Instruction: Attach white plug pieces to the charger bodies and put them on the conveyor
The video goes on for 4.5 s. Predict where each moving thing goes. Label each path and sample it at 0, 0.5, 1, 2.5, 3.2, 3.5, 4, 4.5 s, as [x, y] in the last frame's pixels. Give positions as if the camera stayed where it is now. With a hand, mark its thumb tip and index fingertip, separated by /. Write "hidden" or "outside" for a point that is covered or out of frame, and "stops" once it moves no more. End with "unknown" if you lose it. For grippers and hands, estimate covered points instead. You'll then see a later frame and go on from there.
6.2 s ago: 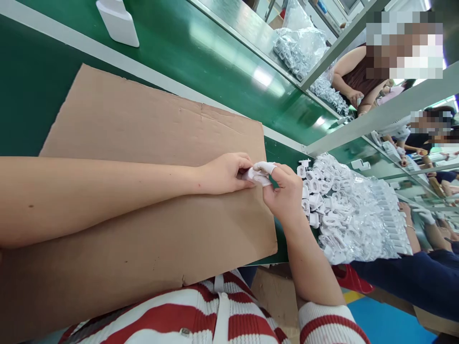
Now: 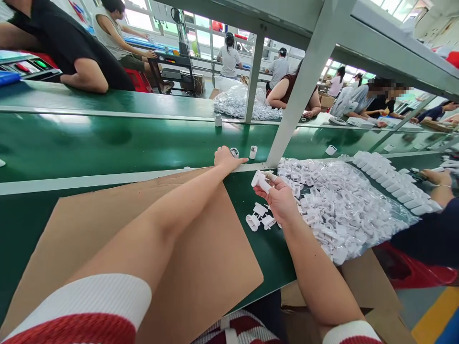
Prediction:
white charger body: [235, 153] [219, 196] [198, 214] [177, 180] [118, 159] stops
white plug piece: [258, 180] [224, 191] [130, 221] [170, 176] [110, 151] stops
white charger body: [253, 152] [253, 152] [253, 152] [253, 152] [176, 157] [196, 183] [177, 214] [177, 216]
white plug piece: hidden hidden hidden hidden [234, 196] [226, 193] [188, 205] [156, 210]
left hand: [245, 160]/[230, 152] [226, 203]/[230, 190] [216, 219]/[215, 215] [200, 182]/[197, 177] [190, 157]/[178, 152] [210, 182]/[209, 177] [217, 218]/[208, 203] [213, 220]/[216, 212]
right hand: [258, 184]/[261, 175] [244, 193]/[245, 183] [217, 212]/[209, 202] [254, 187]/[250, 179] [251, 194]/[252, 189] [240, 186]/[242, 186] [226, 197]/[228, 188] [224, 204]/[222, 196]

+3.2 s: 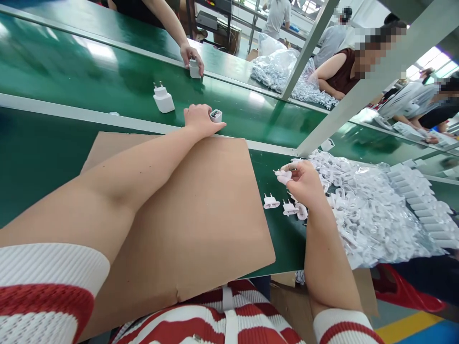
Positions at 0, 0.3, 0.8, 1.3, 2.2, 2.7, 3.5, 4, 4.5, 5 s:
white charger body: [216, 117] [241, 150] [223, 177] [223, 179] [200, 181] [216, 181] [199, 110] stops
white plug piece: [283, 176] [284, 170] [250, 172] [218, 168] [195, 178] [222, 175] [194, 99] stops
white charger body: [327, 145] [327, 145] [327, 145] [327, 145] [327, 145] [327, 145] [327, 145] [261, 133] [236, 184] [231, 187]
white plug piece: hidden hidden hidden hidden hidden hidden [265, 188] [267, 177] [255, 176] [235, 184]
left hand: [222, 122]/[210, 112] [241, 154]/[239, 148] [243, 191]/[235, 174] [241, 192]/[242, 185] [241, 191]/[232, 192] [243, 188]/[243, 179] [242, 124]/[237, 97] [257, 140]/[261, 126] [242, 196]/[244, 180] [241, 195]/[237, 191]
right hand: [279, 177]/[281, 172] [277, 166]/[274, 166] [261, 174]/[263, 165] [256, 180]/[255, 171] [244, 182]/[235, 177] [251, 183]/[253, 154] [265, 189]/[268, 187] [263, 179]/[269, 168] [257, 177]/[255, 169] [243, 183]/[236, 176]

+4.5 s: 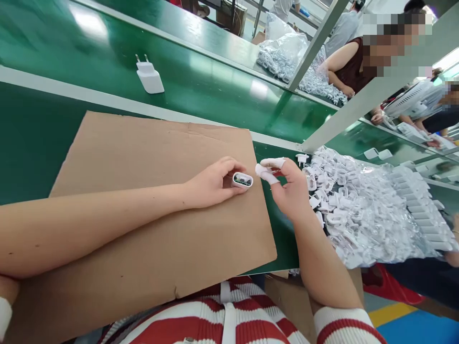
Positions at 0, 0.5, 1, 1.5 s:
white charger body: [242, 180] [225, 178] [220, 180] [228, 180]
white plug piece: [261, 171] [239, 179] stops
left hand: [246, 191]/[248, 174] [245, 191]/[241, 186] [246, 190]/[239, 187] [247, 189]/[237, 187]
right hand: [263, 172]/[262, 164] [248, 178]/[241, 170] [248, 179]/[241, 174] [255, 186]/[242, 180]

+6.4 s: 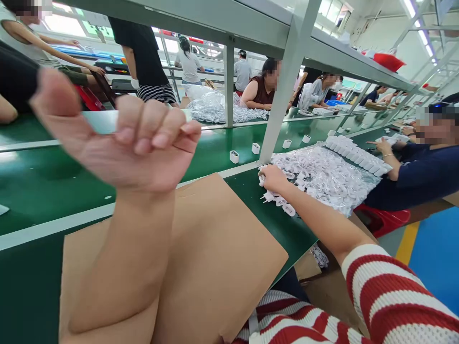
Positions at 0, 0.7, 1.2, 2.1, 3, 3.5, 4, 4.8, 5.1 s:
white charger body: [235, 157] [235, 157] [233, 159] [220, 214] [200, 180] [156, 176] stops
white plug piece: hidden [260, 193] [263, 190] [213, 211] [198, 175] [163, 183] [112, 195] stops
white charger body: [256, 148] [256, 148] [256, 148] [256, 148] [256, 148] [256, 148] [210, 174] [223, 215] [223, 215]
white plug piece: hidden hidden hidden hidden hidden [265, 179] [255, 186] [215, 214] [211, 214]
left hand: [30, 74]/[138, 129] [229, 166]/[211, 160] [222, 167]/[215, 158] [245, 214]/[241, 215] [206, 182]/[200, 177] [191, 163]/[168, 144] [218, 176]/[210, 172] [244, 215]/[240, 216] [243, 215]/[238, 218]
right hand: [264, 182]/[259, 177] [248, 203]/[241, 196] [249, 205]/[241, 198] [240, 207]/[234, 204] [270, 182]/[263, 179] [267, 178]/[264, 175] [256, 183]/[254, 181] [240, 207]/[229, 201] [241, 203]/[231, 200]

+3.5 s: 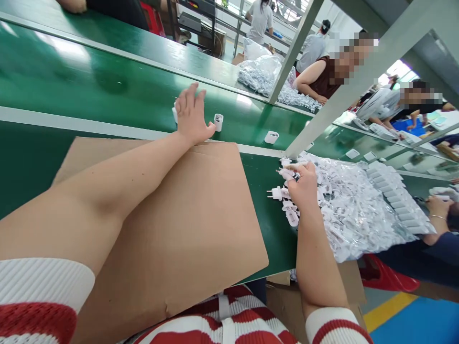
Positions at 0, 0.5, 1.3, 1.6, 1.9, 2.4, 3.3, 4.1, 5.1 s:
white plug piece: [174, 122] [112, 105] [112, 105] [112, 105] hidden hidden hidden hidden hidden
white charger body: [218, 122] [230, 139] [210, 187] [209, 187] [204, 189] [198, 189] [159, 109] [123, 110] [123, 110]
white plug piece: [287, 174] [277, 175] [213, 184] [207, 181] [208, 187] [205, 187] [159, 101] [117, 99] hidden
white charger body: [271, 138] [271, 138] [271, 138] [271, 138] [271, 138] [271, 138] [271, 138] [228, 188] [218, 190]
white plug piece: hidden hidden hidden [260, 193] hidden hidden [271, 176] [244, 182] [236, 188]
left hand: [216, 122]/[202, 90] [236, 147]/[230, 139] [243, 200]/[239, 198] [243, 200]/[236, 199] [242, 200]/[233, 199] [242, 197]/[232, 199] [208, 123]/[198, 108] [242, 196]/[242, 191] [241, 197]/[235, 197]
right hand: [285, 175]/[284, 169] [273, 174]/[271, 170] [244, 190]/[235, 177] [246, 186]/[238, 178] [246, 187]/[235, 184] [244, 188]/[235, 183] [268, 175]/[267, 171] [250, 185]/[247, 171] [247, 187]/[236, 185]

